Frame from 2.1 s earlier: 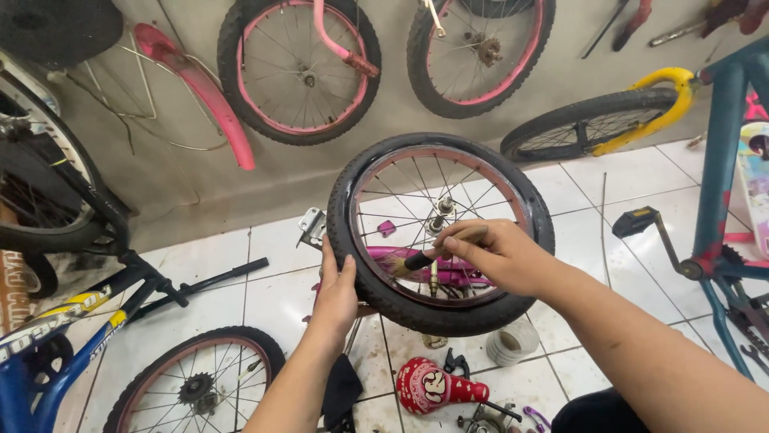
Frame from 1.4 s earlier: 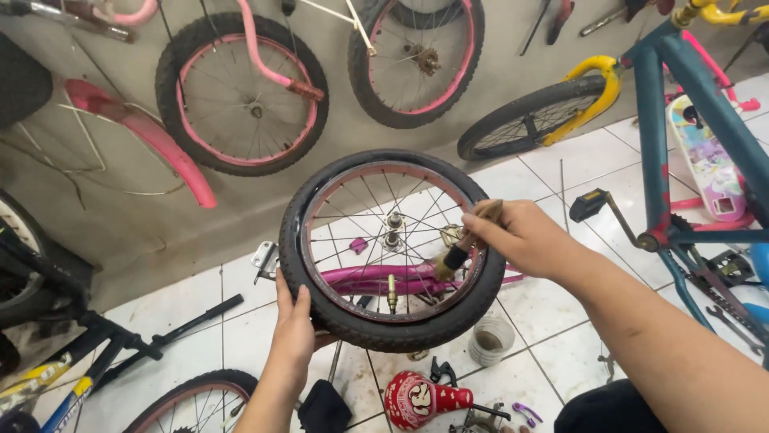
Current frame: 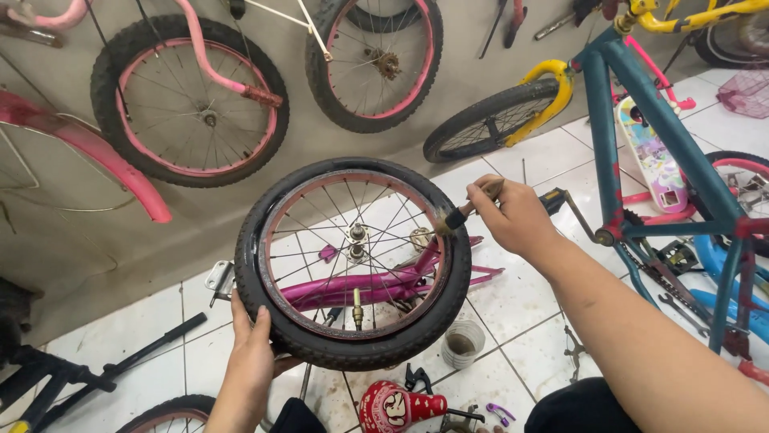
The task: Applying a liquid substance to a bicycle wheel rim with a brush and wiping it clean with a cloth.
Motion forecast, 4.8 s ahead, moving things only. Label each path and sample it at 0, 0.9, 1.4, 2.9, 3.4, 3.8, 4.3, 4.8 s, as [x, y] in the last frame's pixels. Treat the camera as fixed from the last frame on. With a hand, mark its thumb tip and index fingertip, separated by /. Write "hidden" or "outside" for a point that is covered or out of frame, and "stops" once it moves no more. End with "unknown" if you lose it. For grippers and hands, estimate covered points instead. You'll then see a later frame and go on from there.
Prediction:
wooden-handled paintbrush: [466, 209] [441, 202] [436, 192] [387, 188] [372, 181] [375, 184] [376, 180] [329, 206]
bicycle wheel with black tire and dusty pink rim: [353, 257] [352, 257] [357, 261] [360, 261] [364, 260] [366, 258] stops
left hand: [259, 311]/[235, 291] [259, 314]/[232, 294] [263, 315]/[239, 296] [267, 314]/[240, 293] [271, 315]/[243, 295] [273, 308]/[247, 290] [277, 309]/[250, 289] [280, 308]/[253, 291]
right hand: [474, 191]/[471, 200] [443, 204]/[439, 197] [438, 191]/[438, 192] [390, 196]/[385, 189] [378, 191]/[375, 183] [374, 198]/[374, 185] [379, 192]/[376, 184] [330, 225]/[325, 204]

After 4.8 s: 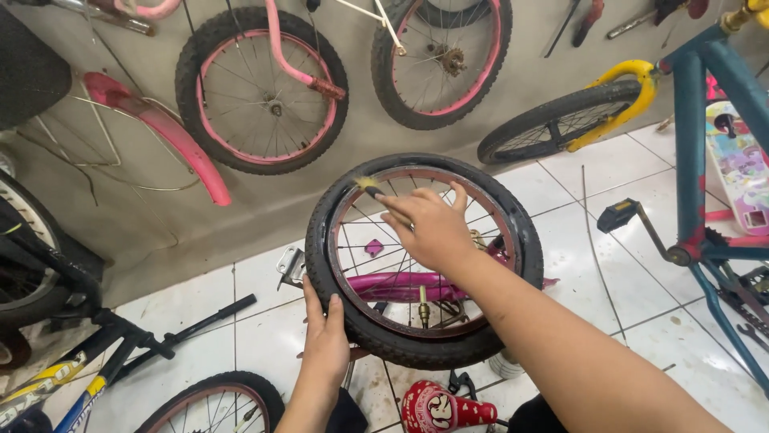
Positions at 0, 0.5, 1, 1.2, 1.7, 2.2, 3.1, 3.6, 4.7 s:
wooden-handled paintbrush: [386, 201] [379, 205] [364, 233] [375, 213] [398, 192] [441, 174] [474, 186] [490, 199] [597, 223]
bicycle wheel with black tire and dusty pink rim: [423, 255] [423, 255] [423, 255] [424, 255] [422, 254] [423, 256] [406, 259] [398, 258] [384, 243]
left hand: [332, 297]/[304, 277] [333, 296]/[304, 275] [332, 296]/[304, 277] [333, 298]/[304, 276] [333, 299]/[307, 275] [333, 299]/[304, 278] [319, 305]/[289, 282] [319, 306]/[285, 282] [299, 290]/[309, 287]
right hand: [385, 220]/[381, 198] [389, 227]/[378, 212] [380, 242]/[370, 237] [390, 218]/[383, 215] [410, 201]/[405, 191] [441, 187]/[440, 172] [476, 197]/[474, 187] [494, 211]/[488, 200] [641, 201]/[621, 212]

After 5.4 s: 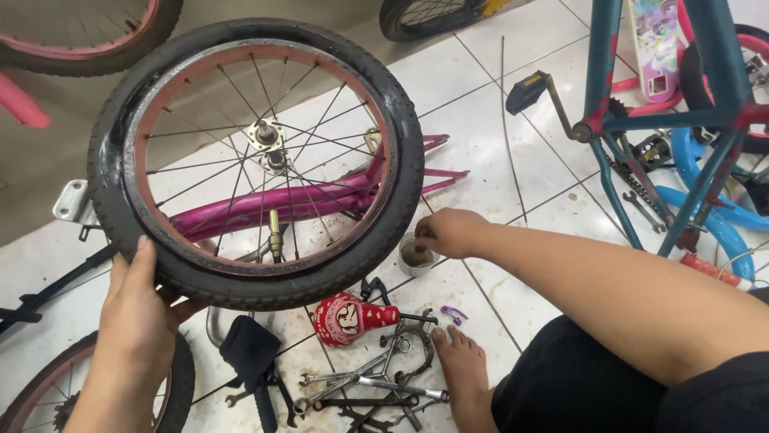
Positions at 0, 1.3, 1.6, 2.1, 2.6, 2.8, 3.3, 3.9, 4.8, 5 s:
wooden-handled paintbrush: [422, 241] [417, 243] [425, 234] [416, 237] [413, 242] [414, 241] [416, 243] [417, 246] [447, 200] [461, 146]
left hand: [140, 244]/[167, 229] [144, 250]/[167, 241] [141, 253]/[163, 242] [143, 248]/[164, 237] [136, 249]/[162, 241] [139, 248]/[162, 241] [137, 251]/[158, 242] [131, 248]/[152, 233] [157, 243]/[155, 233] [160, 241]/[152, 234]
right hand: [421, 243]/[424, 243] [419, 238]/[424, 239] [423, 221]/[428, 228] [422, 223]/[417, 230] [410, 234]/[411, 230] [413, 233]/[409, 226] [411, 232]/[425, 236] [416, 236]/[423, 237] [450, 184]/[457, 184] [464, 117]/[472, 119]

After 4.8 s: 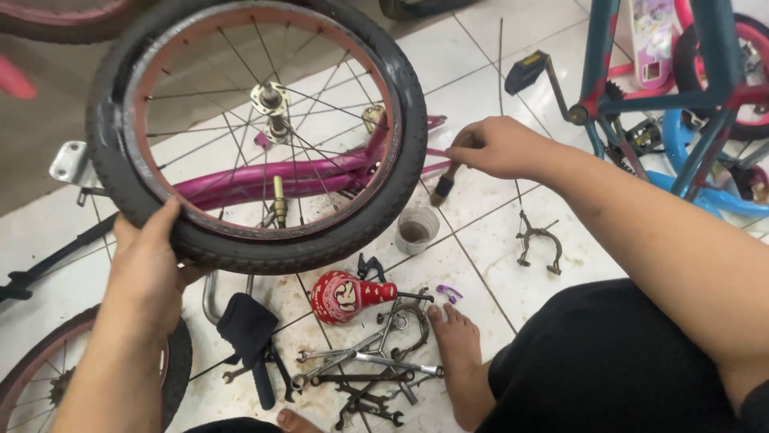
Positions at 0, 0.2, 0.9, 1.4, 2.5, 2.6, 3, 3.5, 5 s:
wooden-handled paintbrush: [451, 172] [467, 112] [318, 94] [332, 64] [327, 69] [323, 55] [300, 54] [286, 42] [330, 68]
bicycle wheel with black tire and dusty pink rim: [258, 124] [259, 125] [292, 139] [290, 143] [302, 138] stops
left hand: [168, 204]/[164, 198] [171, 203]/[162, 198] [213, 195]/[183, 208] [201, 186]/[165, 204] [200, 209]/[202, 220] [200, 220]/[214, 210] [225, 216]/[188, 205] [232, 218]/[189, 212] [224, 204]/[191, 211]
right hand: [454, 155]/[460, 157] [471, 81]/[479, 85] [334, 85]/[331, 74] [354, 52]/[345, 48] [342, 53]/[339, 57] [342, 52]/[339, 51] [314, 32]/[316, 35] [293, 20]/[291, 23] [328, 23]/[325, 45]

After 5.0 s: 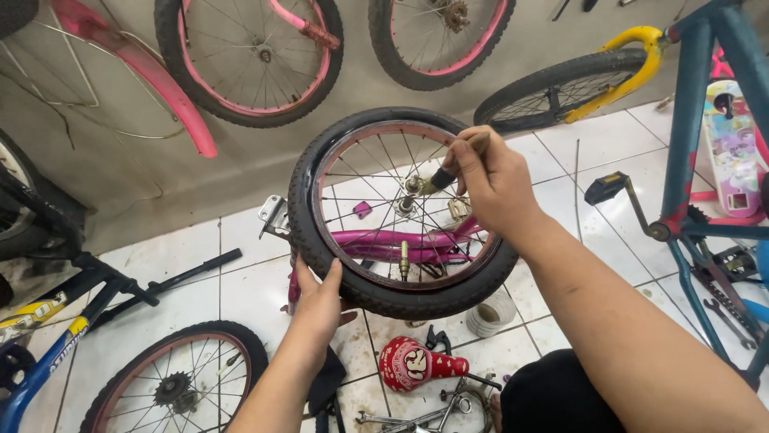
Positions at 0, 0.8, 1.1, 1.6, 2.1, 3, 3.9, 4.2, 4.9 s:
wooden-handled paintbrush: [452, 170] [404, 202] [381, 237] [423, 180] [397, 211] [458, 181] [503, 176] [468, 202] [492, 184]
bicycle wheel with black tire and dusty pink rim: [405, 209] [407, 207] [409, 207] [407, 206] [407, 206] [401, 207] [391, 204] stops
left hand: [335, 254]/[300, 253] [327, 249]/[301, 251] [327, 248]/[302, 251] [327, 249]/[301, 251] [324, 250]/[297, 248] [322, 252]/[293, 252] [319, 259]/[306, 251] [316, 246]/[307, 262] [319, 244]/[311, 262]
right hand: [460, 140]/[451, 153] [401, 204]/[392, 207] [388, 222]/[379, 224] [421, 182]/[413, 181] [403, 201]/[393, 204] [477, 151]/[466, 162] [538, 163]/[530, 156] [489, 180]/[483, 181] [504, 163]/[500, 167]

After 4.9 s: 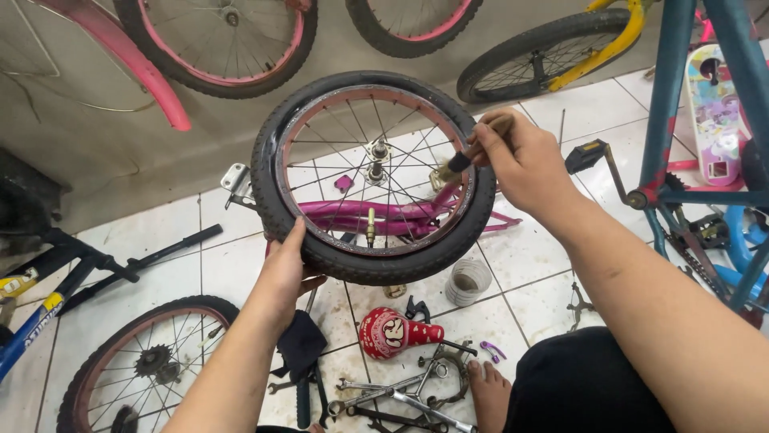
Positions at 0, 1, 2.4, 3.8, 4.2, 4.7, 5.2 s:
wooden-handled paintbrush: [472, 150] [494, 179] [456, 292] [433, 352] [433, 352] hidden hidden
bicycle wheel with black tire and dusty pink rim: [374, 173] [369, 168] [373, 228] [372, 231] [372, 226] stops
long silver wrench: [433, 413] [433, 413] [433, 413] [367, 348] [357, 348] [347, 350] [367, 345]
left hand: [299, 213]/[294, 234] [292, 221]/[304, 222] [275, 228]/[303, 225] [268, 233]/[304, 233] [269, 231]/[299, 228] stops
right hand: [481, 125]/[478, 130] [515, 155]/[505, 147] [397, 327]/[403, 321] [390, 367]/[387, 365] [377, 379]/[382, 367] [371, 366]/[376, 357] [369, 349]/[374, 336]

